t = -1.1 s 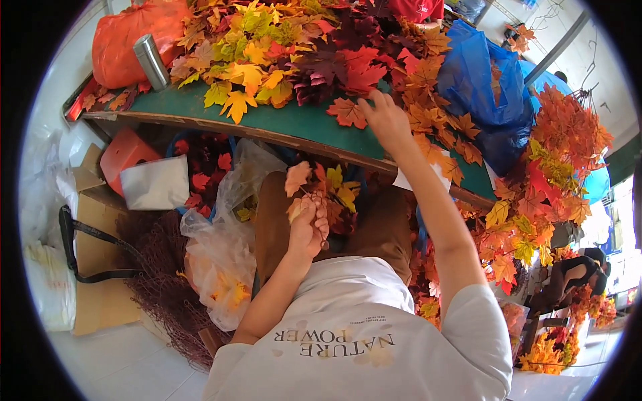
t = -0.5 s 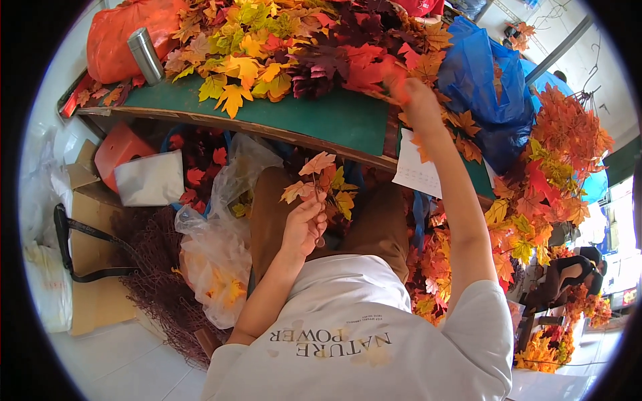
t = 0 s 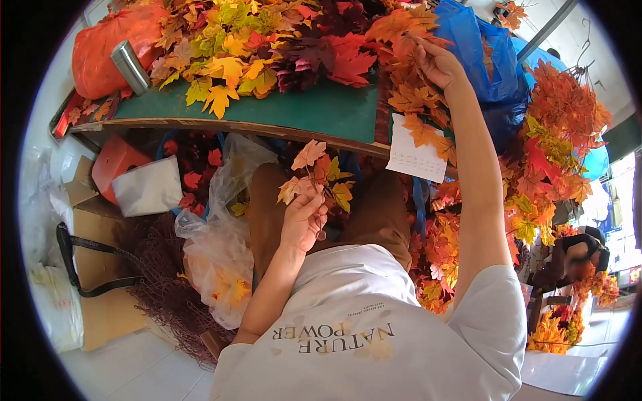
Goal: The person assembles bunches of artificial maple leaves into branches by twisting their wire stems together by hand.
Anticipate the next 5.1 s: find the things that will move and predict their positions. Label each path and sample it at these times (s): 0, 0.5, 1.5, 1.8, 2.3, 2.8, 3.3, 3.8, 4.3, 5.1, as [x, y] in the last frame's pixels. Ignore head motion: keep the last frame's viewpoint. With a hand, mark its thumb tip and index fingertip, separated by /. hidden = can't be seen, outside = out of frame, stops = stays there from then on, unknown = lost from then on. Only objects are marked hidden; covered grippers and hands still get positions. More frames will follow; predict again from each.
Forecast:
autumn maple leaf garland: [321, 180] [306, 174] [306, 178] [304, 176] [337, 183] [538, 212] [526, 174] [519, 163] [456, 198] [476, 277]
salmon-orange maple leaf: [399, 30] [360, 156] [349, 185] [348, 186] hidden hidden hidden hidden hidden hidden
left hand: [318, 197]/[321, 190] [319, 195]/[313, 184] [319, 197]/[313, 185] [316, 197]/[314, 185] [340, 213]/[342, 197] [391, 246]/[395, 209] [406, 225]/[413, 201] [404, 214]/[406, 205] [407, 223]/[410, 214] [471, 190]/[478, 168]
right hand: [419, 41]/[413, 40] [338, 155]/[340, 156] [327, 184]/[328, 183] [325, 188]/[326, 186] [361, 214]/[358, 202] unknown

